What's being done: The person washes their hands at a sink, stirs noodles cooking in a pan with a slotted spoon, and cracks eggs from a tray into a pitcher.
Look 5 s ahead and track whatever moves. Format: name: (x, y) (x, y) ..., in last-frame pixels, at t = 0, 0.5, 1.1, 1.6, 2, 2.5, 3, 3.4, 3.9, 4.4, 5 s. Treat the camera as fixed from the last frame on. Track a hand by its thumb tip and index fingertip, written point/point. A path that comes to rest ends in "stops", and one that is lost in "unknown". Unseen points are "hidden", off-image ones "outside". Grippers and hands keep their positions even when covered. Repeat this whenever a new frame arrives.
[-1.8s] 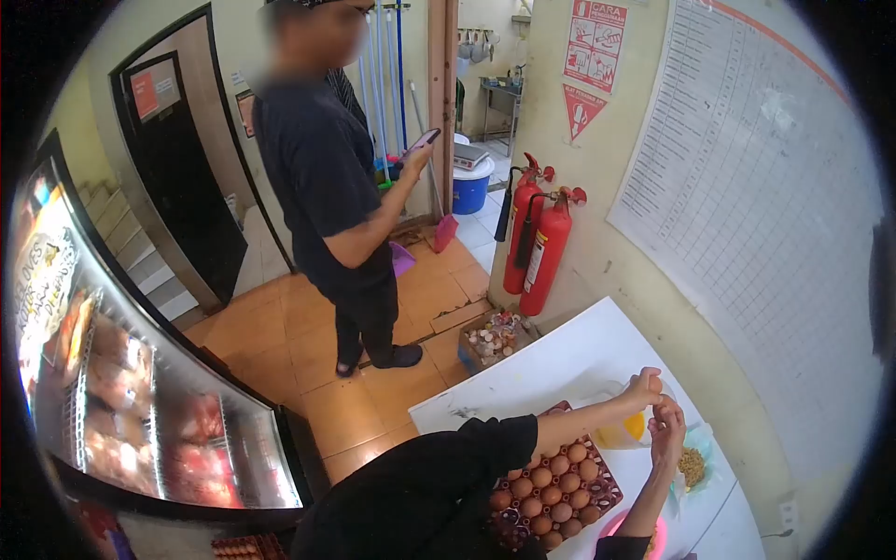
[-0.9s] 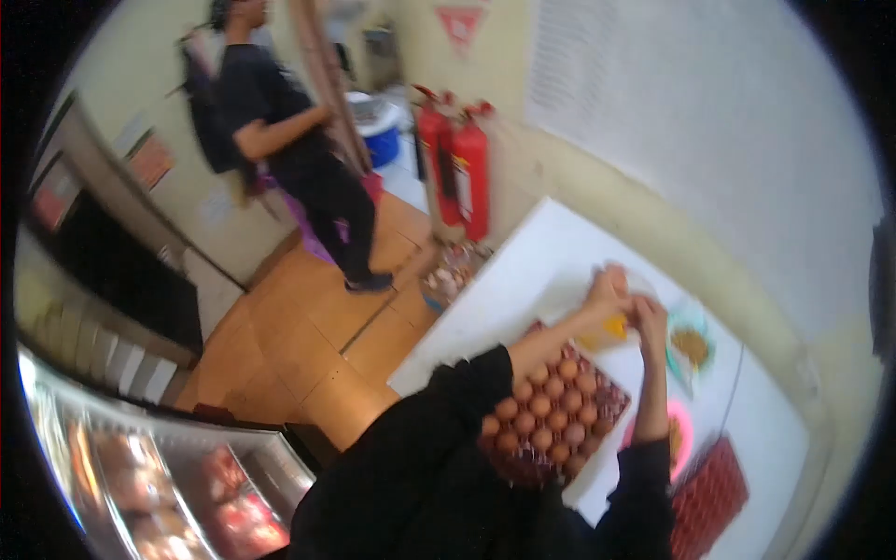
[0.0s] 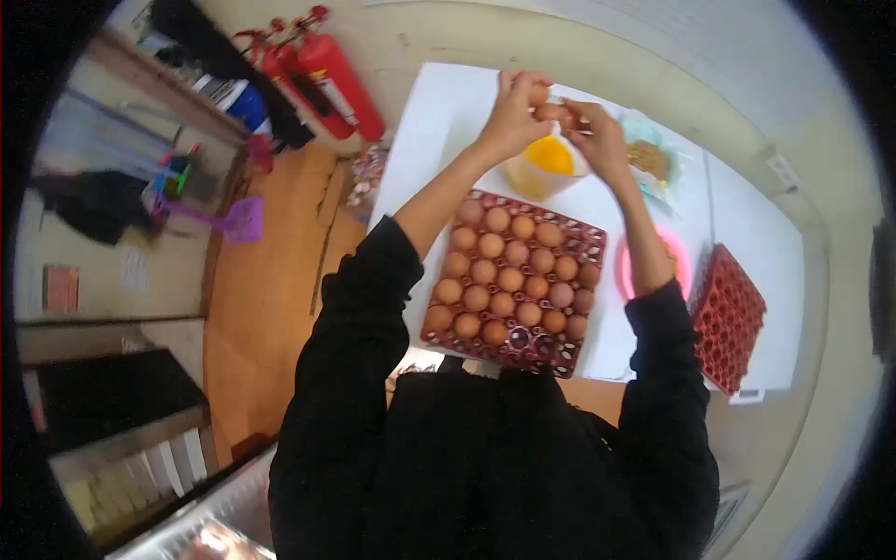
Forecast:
brown egg: (554, 112) (324, 122) hidden hidden hidden hidden hidden hidden hidden hidden hidden
brown egg: (536, 94) (470, 101) (402, 115) (524, 124) (545, 106) (566, 111) (562, 117) (560, 118) (570, 115) (437, 99) hidden
brown egg: (549, 234) (549, 233) (549, 232) (617, 134) (584, 117) (595, 134) hidden hidden hidden hidden hidden
left hand: (548, 121)/(541, 79) (326, 97)/(309, 83) (392, 111)/(405, 106) (514, 97)/(529, 107) (560, 107)/(545, 94) (572, 114)/(559, 95) (568, 126)/(557, 111) (562, 121)/(552, 104) (562, 122)/(573, 107) (442, 109)/(426, 95) (245, 233)/(263, 234)
right hand: (565, 126)/(563, 105) (359, 93)/(369, 64) (548, 245)/(553, 221) (603, 131)/(616, 126) (593, 104)/(590, 106) (589, 117)/(587, 114) (568, 120)/(570, 117) (569, 124)/(570, 113) (581, 132)/(583, 126) (474, 110)/(482, 117) (264, 229)/(270, 228)

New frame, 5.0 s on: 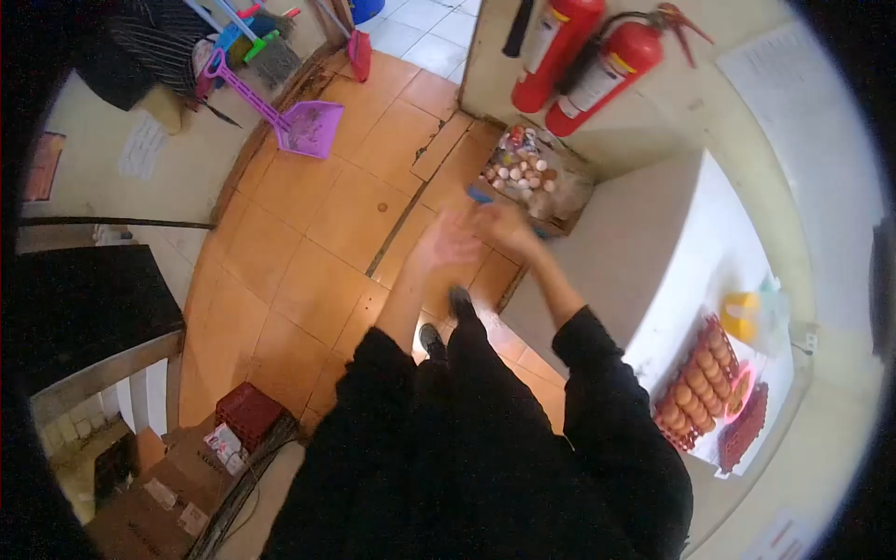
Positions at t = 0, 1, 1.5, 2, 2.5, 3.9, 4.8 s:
brown egg: hidden (325, 315) (304, 214) (690, 262) (792, 357) (800, 322) (752, 219)
brown egg: hidden hidden hidden (729, 396) (805, 392) (792, 330) hidden
left hand: (445, 204)/(462, 213) (313, 311)/(318, 309) (293, 199)/(302, 197) (697, 253)/(701, 245) (804, 348)/(798, 346) (790, 332)/(807, 319) (756, 242)/(753, 205)
right hand: (483, 215)/(483, 214) (439, 204)/(441, 196) (558, 210)/(561, 207) (728, 391)/(730, 387) (800, 397)/(802, 392) (787, 337)/(795, 323) (743, 365)/(744, 357)

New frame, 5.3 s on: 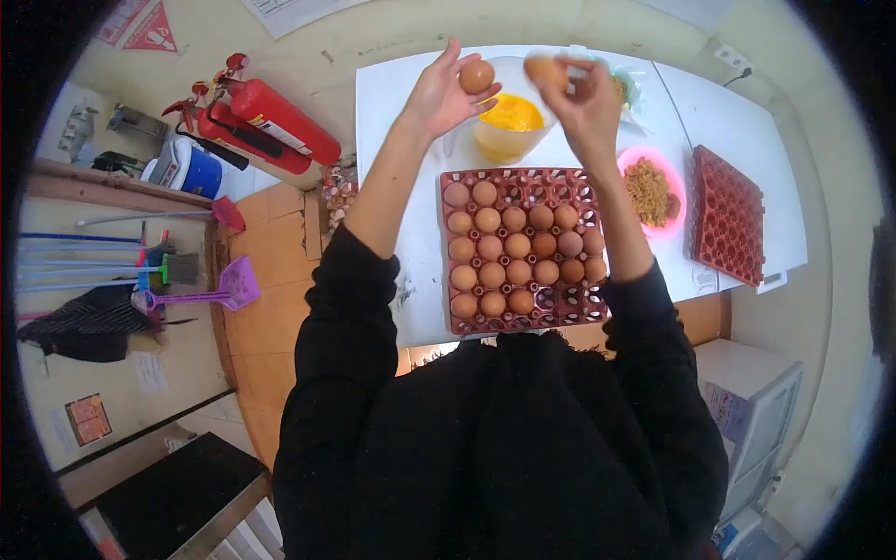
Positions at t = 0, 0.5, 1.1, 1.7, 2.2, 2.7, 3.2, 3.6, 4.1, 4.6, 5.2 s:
brown egg: (476, 77) (493, 47) (498, 53) (290, 107) (319, 132) (483, 69) (494, 53) (496, 59) (517, 61) (279, 114) (379, 81)
brown egg: (546, 74) (528, 66) (522, 76) (336, 92) hidden hidden hidden hidden hidden hidden hidden
brown egg: (484, 192) (484, 192) (484, 192) (484, 192) (483, 192) (501, 52) (523, 73) (520, 82) (529, 70) (318, 117) hidden
left hand: (452, 43)/(484, 60) (511, 52)/(498, 37) (516, 72)/(503, 37) (312, 112)/(290, 92) (323, 113)/(321, 107) (455, 28)/(505, 51) (518, 70)/(497, 39) (523, 82)/(504, 45) (519, 83)/(520, 46) (302, 121)/(275, 99) (368, 62)/(384, 61)
right hand: (535, 86)/(555, 73) (538, 55)/(522, 60) (527, 74)/(520, 67) (344, 92)/(349, 65) (484, 196)/(482, 180) (503, 64)/(519, 41) (525, 74)/(519, 68) (522, 79)/(514, 74) (540, 85)/(524, 69) (346, 95)/(347, 71) (455, 183)/(456, 169)

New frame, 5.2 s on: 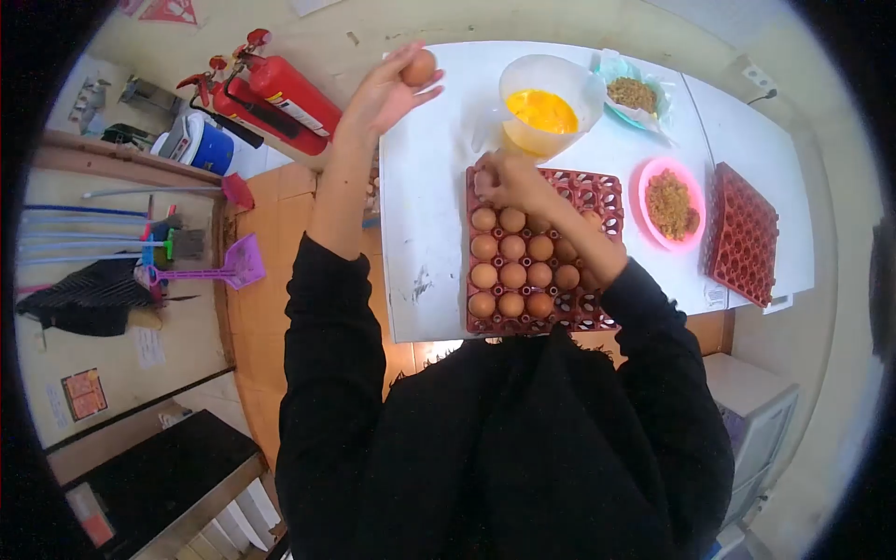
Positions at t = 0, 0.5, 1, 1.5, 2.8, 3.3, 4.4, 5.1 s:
brown egg: (417, 67) (536, 68) (545, 60) (553, 68) hidden hidden hidden hidden
brown egg: (484, 183) (572, 57) (581, 82) (575, 91) (458, 117) (499, 83) (544, 54) (379, 77)
brown egg: (512, 218) (512, 218) (512, 218) (512, 218) (512, 218) (511, 216) (565, 76) (557, 73)
left hand: (408, 46)/(423, 47) (528, 30)/(555, 54) (556, 59)/(547, 43) (563, 77)/(555, 60) (435, 84)/(461, 98) (496, 66)/(505, 73) (575, 84)/(552, 36) (548, 87)/(561, 52)
right hand: (486, 180)/(487, 166) (579, 57)/(587, 50) (577, 67)/(571, 68) (555, 69)/(559, 67) (462, 86)/(472, 88) (522, 216)/(524, 201) (575, 78)/(569, 71) (577, 93)/(559, 68)

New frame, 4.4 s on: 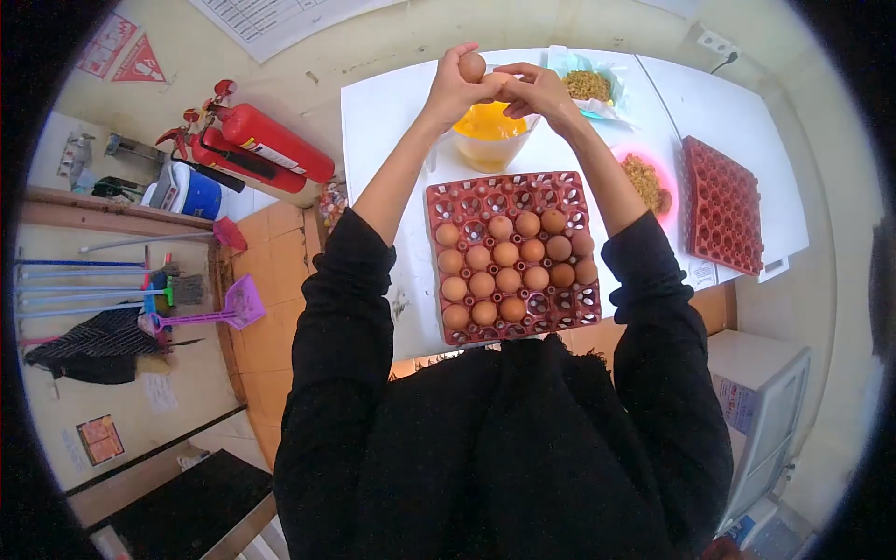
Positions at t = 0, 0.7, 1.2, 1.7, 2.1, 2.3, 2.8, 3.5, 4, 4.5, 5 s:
brown egg: (472, 66) (325, 118) (254, 160) (279, 133) (408, 100) (424, 94) (468, 77) (472, 72) (466, 75) (298, 115) (263, 192)
brown egg: (497, 83) (487, 82) (281, 178) hidden hidden hidden hidden hidden hidden hidden hidden
brown egg: (447, 234) (447, 234) (447, 234) (442, 236) (443, 222) (465, 174) (499, 81) (494, 85) (491, 92) (328, 119) hidden
left hand: (502, 89)/(476, 47) (478, 98)/(481, 61) (274, 173)/(255, 142) (298, 133)/(282, 116) (400, 79)/(412, 77) (396, 64)/(431, 75) (473, 66)/(481, 60) (502, 93)/(472, 54) (486, 94)/(467, 57) (329, 130)/(304, 93) (278, 189)/(265, 176)
right hand: (502, 83)/(499, 77) (509, 97)/(486, 77) (312, 147)/(307, 131) (441, 231)/(444, 213) (441, 236)/(442, 226) (464, 172)/(471, 160) (510, 74)/(505, 66) (495, 82)/(495, 76) (512, 100)/(493, 79) (342, 123)/(329, 99) (479, 224)/(475, 217)

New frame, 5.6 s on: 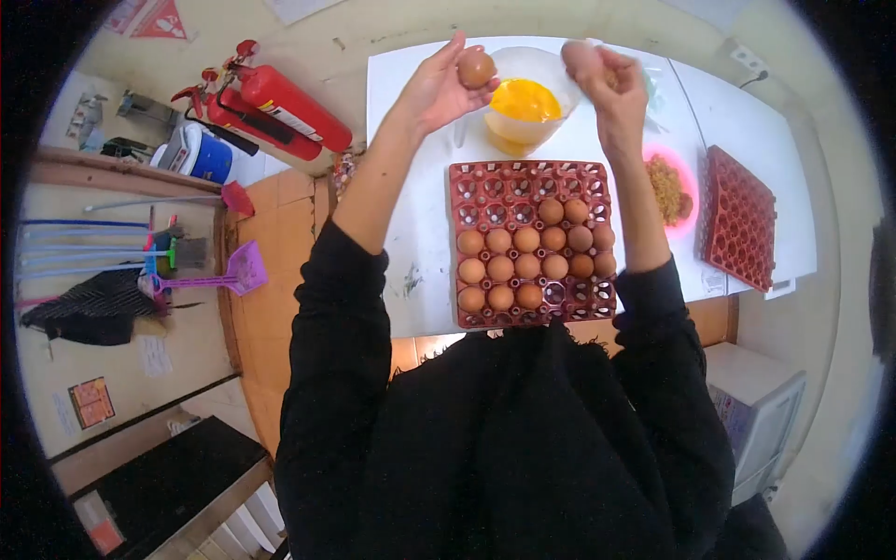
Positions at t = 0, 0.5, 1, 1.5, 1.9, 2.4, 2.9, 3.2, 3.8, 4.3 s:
brown egg: (475, 69) (512, 47) (516, 50) (514, 55) (293, 109) (337, 115) (485, 75) (515, 77) (515, 54) (532, 63)
brown egg: (581, 60) (548, 61) (538, 64) (532, 58) (323, 109) hidden hidden hidden hidden hidden
brown egg: (526, 238) (526, 238) (526, 238) (526, 238) (525, 238) (525, 238) (562, 124) (535, 54) (547, 73) (556, 76)
left hand: (452, 37)/(485, 53) (533, 58)/(517, 33) (544, 70)/(520, 32) (524, 73)/(517, 36) (314, 122)/(295, 97) (348, 110)/(340, 98) (467, 43)/(495, 59) (490, 31)/(539, 60) (530, 61)/(513, 38) (537, 68)/(531, 51)
right hand: (575, 79)/(588, 60) (566, 58)/(552, 50) (542, 65)/(536, 61) (549, 78)/(535, 52) (344, 101)/(339, 81) (525, 242)/(520, 225) (573, 139)/(570, 115) (538, 66)/(549, 41) (560, 62)/(546, 61) (541, 67)/(543, 57)

